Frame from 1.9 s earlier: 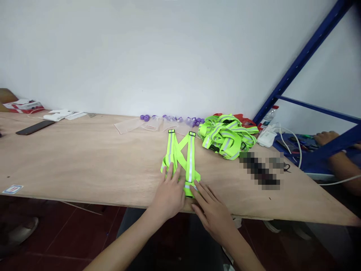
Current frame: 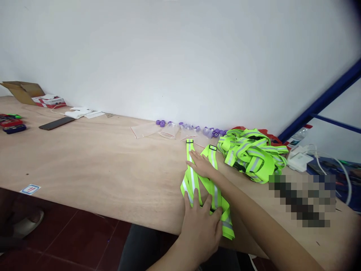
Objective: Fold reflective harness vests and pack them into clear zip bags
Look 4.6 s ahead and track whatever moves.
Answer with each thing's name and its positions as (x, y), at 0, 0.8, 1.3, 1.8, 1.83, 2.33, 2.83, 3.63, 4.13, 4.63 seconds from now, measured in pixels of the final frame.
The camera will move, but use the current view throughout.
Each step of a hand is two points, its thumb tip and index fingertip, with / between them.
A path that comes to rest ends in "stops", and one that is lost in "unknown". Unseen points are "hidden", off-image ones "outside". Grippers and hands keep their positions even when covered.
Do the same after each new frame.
left hand: (223, 221)/(223, 207) (224, 229)/(225, 212) (226, 234)/(225, 216) (226, 232)/(226, 216) (226, 233)/(226, 216) (228, 232)/(227, 216) (226, 232)/(228, 218) (222, 232)/(224, 213) (220, 231)/(202, 184) (222, 228)/(202, 189)
right hand: (187, 161)/(188, 152) (191, 143)/(190, 140) (191, 146)/(190, 144) (190, 139)/(189, 137) (190, 140)/(189, 138) (209, 138)/(207, 139) (212, 186)/(213, 172) (227, 221)/(222, 195) (223, 238)/(213, 210) (221, 236)/(212, 209)

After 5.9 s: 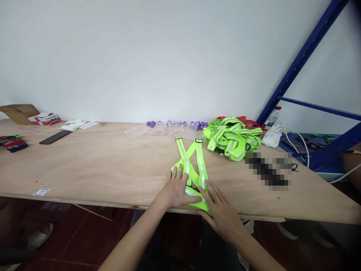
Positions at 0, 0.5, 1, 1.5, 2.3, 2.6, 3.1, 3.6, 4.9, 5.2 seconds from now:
left hand: (203, 200)/(189, 177) (189, 189)/(194, 181) (187, 211)/(196, 194) (193, 201)/(195, 190) (186, 175)/(183, 185) (187, 177)/(185, 176) (189, 181)/(186, 173) (190, 194)/(189, 178) (190, 195)/(193, 179) (189, 195)/(193, 177)
right hand: (199, 209)/(196, 188) (202, 207)/(195, 192) (204, 208)/(196, 196) (200, 201)/(195, 192) (198, 180)/(193, 181) (197, 180)/(196, 177) (196, 197)/(194, 186) (199, 193)/(194, 183) stops

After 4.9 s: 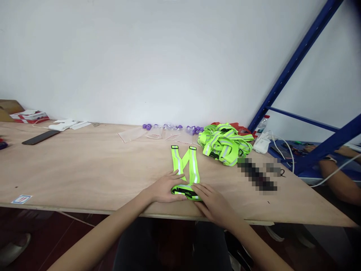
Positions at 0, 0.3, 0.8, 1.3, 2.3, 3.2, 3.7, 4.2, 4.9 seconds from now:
neon green reflective harness vest: (186, 177) (186, 178) (186, 173) (187, 172) (185, 170) (183, 165) stops
left hand: (186, 200)/(189, 184) (185, 201)/(189, 182) (184, 177)/(186, 179) (184, 167)/(183, 168) (188, 180)/(188, 172) (185, 171)/(184, 168) (181, 170)/(183, 167) (179, 167)/(185, 161) (181, 166)/(181, 163)
right hand: (196, 199)/(188, 188) (196, 199)/(190, 189) (194, 182)/(190, 181) (191, 177)/(189, 169) (191, 175)/(187, 168) (186, 169)/(182, 159) (185, 177)/(184, 160) (184, 185)/(183, 160) (183, 181)/(183, 159)

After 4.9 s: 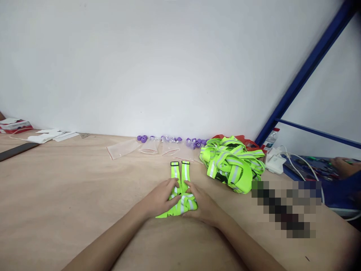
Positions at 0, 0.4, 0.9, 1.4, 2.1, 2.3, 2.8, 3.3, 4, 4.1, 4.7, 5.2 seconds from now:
neon green reflective harness vest: (182, 196) (181, 197) (183, 194) (183, 193) (182, 190) (182, 188) (184, 188) (184, 191) (186, 190) stops
left hand: (180, 197)/(180, 192) (169, 227)/(177, 207) (177, 214)/(184, 200) (184, 208)/(190, 192) (182, 204)/(179, 190) (182, 193)/(177, 189) (181, 172)/(176, 185) (181, 177)/(181, 182) (180, 179)/(182, 182) (182, 183)/(184, 181) (184, 185)/(181, 187) (184, 184)/(181, 190)
right hand: (182, 217)/(182, 183) (181, 216)/(181, 186) (183, 216)/(181, 191) (186, 212)/(183, 192) (184, 205)/(183, 195) (185, 197)/(184, 190) (189, 185)/(190, 193) (189, 186)/(188, 186) (182, 204)/(179, 188) (182, 202)/(180, 188) (184, 196)/(181, 187) (185, 197)/(181, 188)

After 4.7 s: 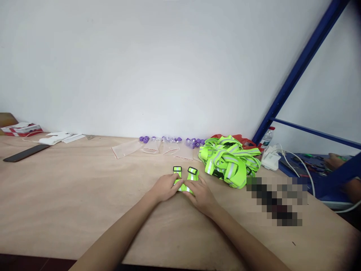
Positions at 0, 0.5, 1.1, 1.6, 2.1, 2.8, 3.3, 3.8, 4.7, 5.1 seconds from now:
neon green reflective harness vest: (185, 182) (184, 184) (183, 185) (186, 185) (187, 186) (188, 185) (191, 186) (189, 185) (193, 179) (192, 182)
left hand: (183, 180)/(181, 183) (183, 179)/(180, 185) (185, 184)/(182, 182) (186, 176)/(183, 175) (186, 170)/(185, 177) (187, 171)/(183, 178) (193, 178)/(191, 176) (184, 174)/(181, 174) (194, 177)/(193, 170) (195, 179)/(195, 177)
right hand: (183, 190)/(180, 183) (184, 191)/(181, 184) (186, 187)/(184, 183) (189, 179)/(188, 182) (191, 176)/(189, 178) (192, 179)/(189, 177) (186, 187)/(188, 169) (188, 186)/(190, 177) (193, 178)/(197, 175) (193, 179)/(196, 175)

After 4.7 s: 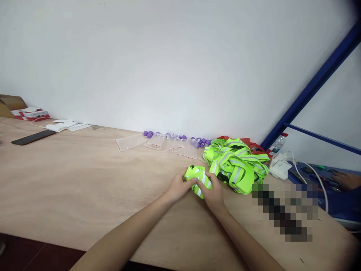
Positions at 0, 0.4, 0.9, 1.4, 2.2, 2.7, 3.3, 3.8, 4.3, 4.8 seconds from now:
neon green reflective harness vest: (197, 180) (197, 183) (196, 182) (198, 182) (198, 183) (197, 184) (196, 181) (199, 181) (176, 213) (175, 212)
clear zip bag: (130, 141) (130, 141) (130, 141) (132, 142) (129, 144) (129, 148) (154, 170) (169, 171) (175, 174) (178, 178)
left hand: (199, 178)/(197, 171) (200, 180)/(199, 178) (199, 178)/(197, 172) (134, 155)/(131, 144) (129, 153)/(125, 148) (129, 159)/(127, 160) (156, 189)/(157, 192) (158, 185)/(167, 185) (184, 189)/(179, 190) (182, 178)/(179, 182)
right hand: (197, 179)/(202, 176) (197, 180)/(200, 177) (196, 178)/(199, 174) (199, 179)/(202, 176) (199, 178)/(202, 177) (198, 179)/(201, 178) (199, 179)/(201, 176) (202, 178)/(204, 177) (178, 219)/(178, 204) (176, 218)/(174, 204)

